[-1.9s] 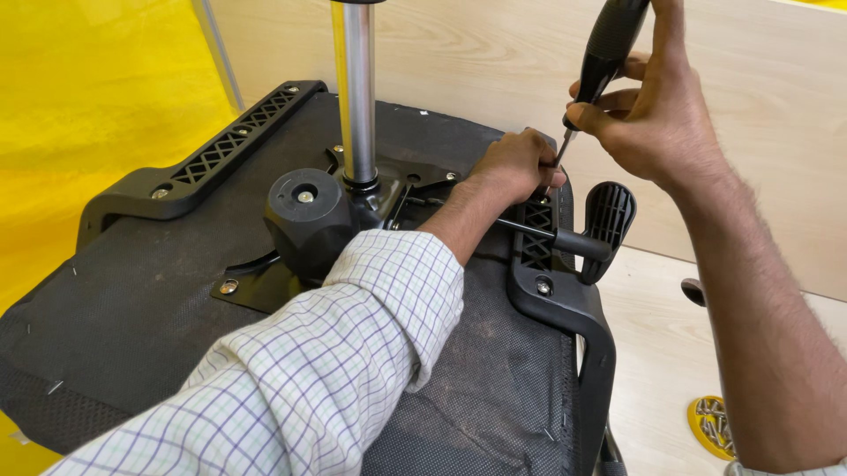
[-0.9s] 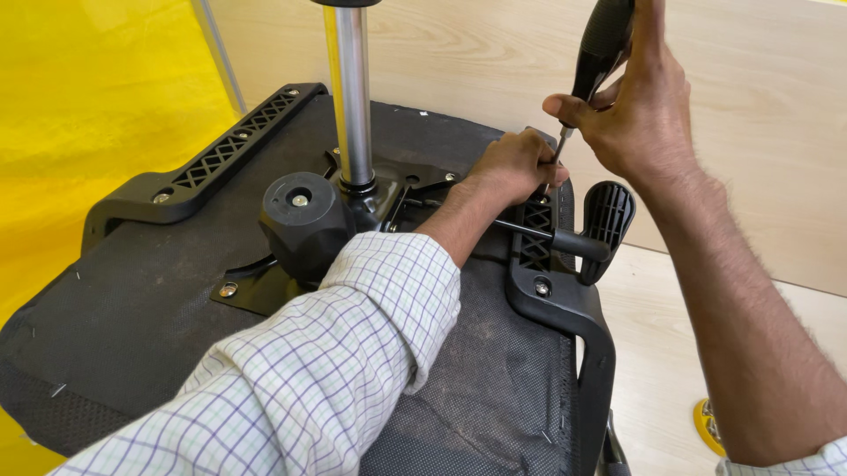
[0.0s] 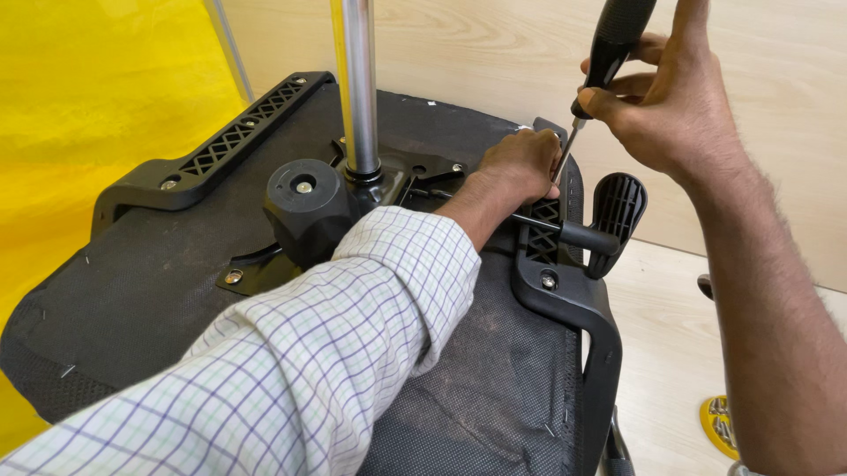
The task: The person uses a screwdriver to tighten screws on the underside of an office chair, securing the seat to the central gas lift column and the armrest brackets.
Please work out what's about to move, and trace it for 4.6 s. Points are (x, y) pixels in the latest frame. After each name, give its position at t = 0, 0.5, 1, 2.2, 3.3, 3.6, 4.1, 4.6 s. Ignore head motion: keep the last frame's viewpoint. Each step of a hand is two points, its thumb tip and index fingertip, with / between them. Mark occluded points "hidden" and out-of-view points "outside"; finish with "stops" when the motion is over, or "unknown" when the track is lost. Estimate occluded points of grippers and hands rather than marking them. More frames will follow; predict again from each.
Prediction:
large black-handled screwdriver: (603, 63) (633, 69) (620, 66) (610, 77) (743, 98) (703, 169) (678, 171) (705, 172)
left hand: (560, 196)/(549, 180) (567, 195)/(551, 177) (572, 188)/(557, 172) (575, 179)/(557, 169) (594, 204)/(595, 176) (553, 242)/(589, 221) (544, 282)/(557, 292) (556, 292)/(561, 291)
right hand: (589, 91)/outside (600, 86)/outside (577, 98)/(613, 63) (588, 95)/(606, 58) (708, 120)/(707, 114) (674, 190)/(693, 151) (657, 191)/(669, 154) (657, 191)/(706, 157)

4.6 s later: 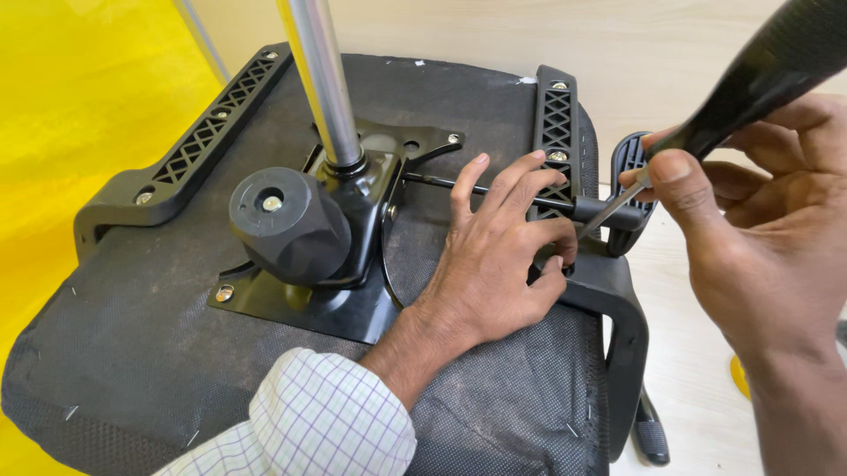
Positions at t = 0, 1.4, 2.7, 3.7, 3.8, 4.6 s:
large black-handled screwdriver: (715, 124) (634, 113) (633, 100) (619, 107) (622, 108) (647, 121)
left hand: (551, 270)/(557, 269) (579, 253)/(562, 242) (583, 257)/(564, 241) (588, 253)/(571, 237) (602, 271)/(569, 239) (599, 253)/(576, 239)
right hand: (657, 152)/(716, 105) (601, 163)/(641, 107) (608, 162)/(619, 121) (585, 189)/(605, 141) (578, 184)/(618, 139) (600, 189)/(611, 154)

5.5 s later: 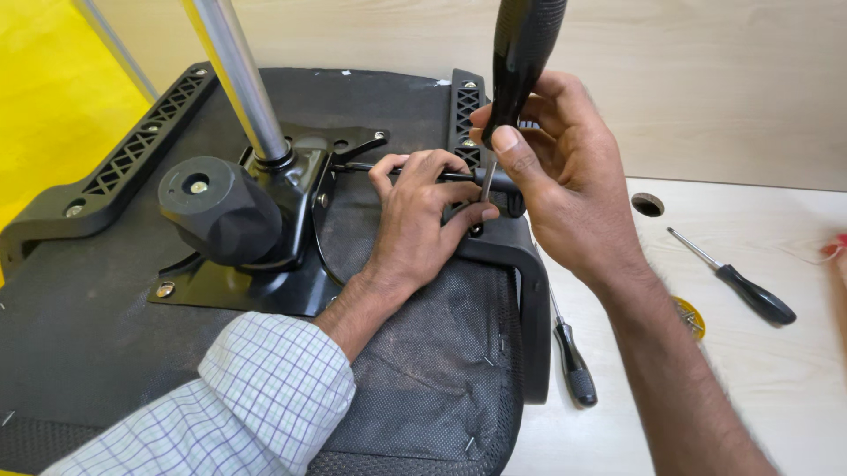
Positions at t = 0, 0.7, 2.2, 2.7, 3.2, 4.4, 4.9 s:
large black-handled screwdriver: (511, 90) (509, 104) (495, 104) (515, 119) (500, 82) (302, 198) (315, 198)
left hand: (497, 214)/(479, 201) (475, 193)/(479, 190) (484, 207)/(484, 200) (491, 213)/(480, 199) (386, 272)/(388, 240) (321, 305)/(316, 297) (320, 301)/(318, 292)
right hand: (494, 134)/(505, 88) (450, 134)/(512, 107) (471, 147)/(486, 108) (461, 158)/(496, 114) (477, 93)/(507, 72) (304, 225)/(304, 175) (314, 224)/(313, 174)

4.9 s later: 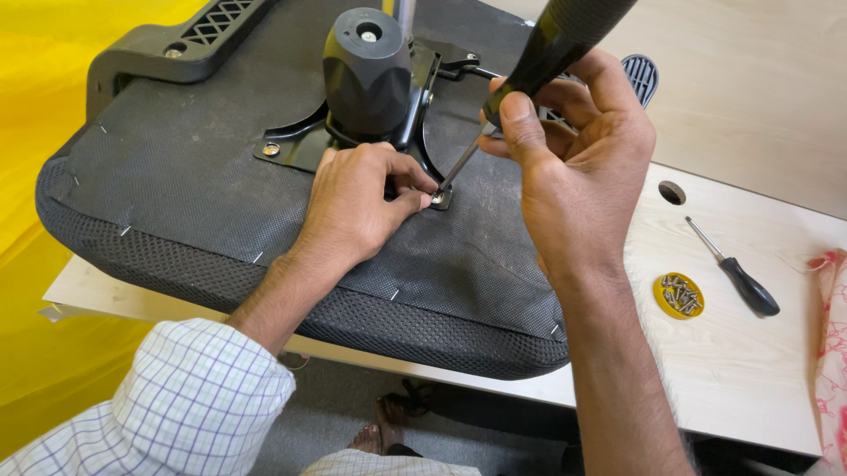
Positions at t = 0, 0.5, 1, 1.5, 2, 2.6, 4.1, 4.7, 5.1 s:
large black-handled screwdriver: (527, 77) (491, 74) (507, 55) (504, 45) (521, 63) (501, 58) (516, 54) (532, 44) (550, 52)
left hand: (428, 201)/(426, 194) (440, 204)/(433, 190) (443, 207)/(431, 190) (444, 210)/(435, 190) (443, 211)/(433, 194) (444, 207)/(432, 195) (448, 203)/(435, 189) (448, 210)/(438, 194) (449, 214)/(440, 199)
right hand: (515, 102)/(534, 53) (461, 99)/(494, 67) (485, 85)/(504, 38) (470, 91)/(485, 47) (456, 99)/(493, 81) (453, 109)/(494, 65) (464, 87)/outside (508, 73)/outside (504, 96)/outside

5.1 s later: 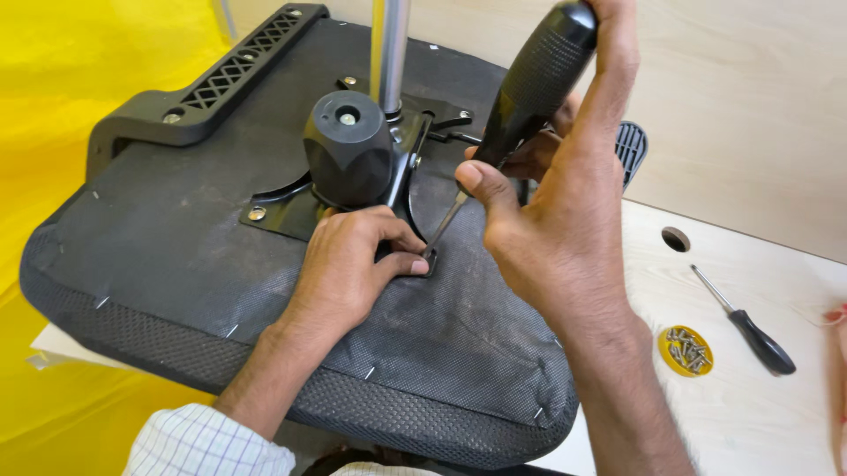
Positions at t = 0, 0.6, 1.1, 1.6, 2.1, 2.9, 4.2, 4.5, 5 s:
large black-handled screwdriver: (508, 127) (478, 136) (467, 127) (151, 76) (171, 61) (182, 57) (181, 47) (189, 48) (198, 50)
left hand: (427, 268)/(419, 252) (408, 265)/(406, 246) (300, 286)/(301, 245) (228, 212)/(222, 175) (229, 203)/(237, 189) (231, 210)/(237, 197) (240, 217)/(231, 200) (242, 219)/(228, 203) (245, 216)/(219, 205)
right hand: (471, 160)/(603, 20) (467, 159)/(550, 66) (456, 171)/(636, 69) (161, 77)/(166, 34) (160, 74)/outside (157, 71)/outside (170, 84)/outside (156, 87)/(214, 17) (176, 87)/outside

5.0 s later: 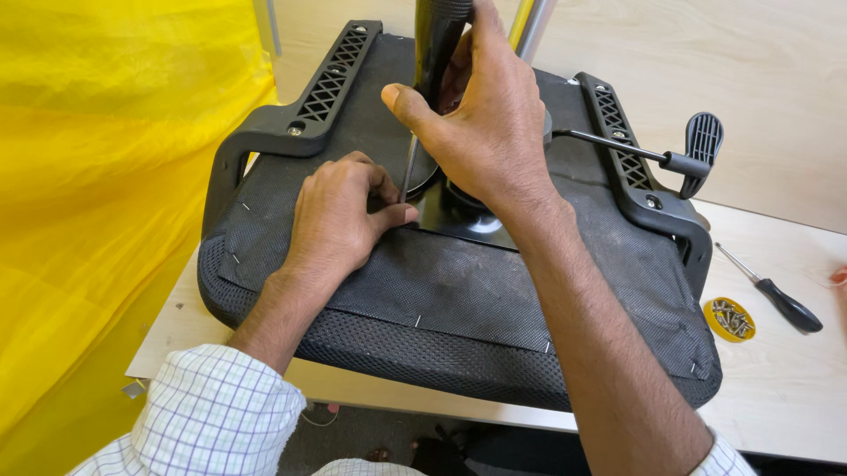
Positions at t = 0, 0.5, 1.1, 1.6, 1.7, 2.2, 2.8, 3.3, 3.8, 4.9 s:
large black-handled screwdriver: (431, 63) (435, 65) (438, 81) (445, 65) (444, 69) (434, 69) (425, 71) (431, 61) outside (410, 11)
left hand: (413, 217)/(386, 209) (412, 218)/(391, 211) (411, 217)/(392, 207) (412, 218)/(397, 208) (414, 221)/(392, 208) (409, 218)/(392, 207) (413, 215)/(388, 209) (410, 216)/(395, 206) (408, 205)/(391, 175) (443, 53)/(437, 59)
right hand: (393, 98)/outside (413, 109)/outside (388, 103)/(438, 31) (407, 92)/outside (398, 95)/outside (413, 101)/outside (389, 114)/(455, 15) (409, 89)/(468, 9) outside outside

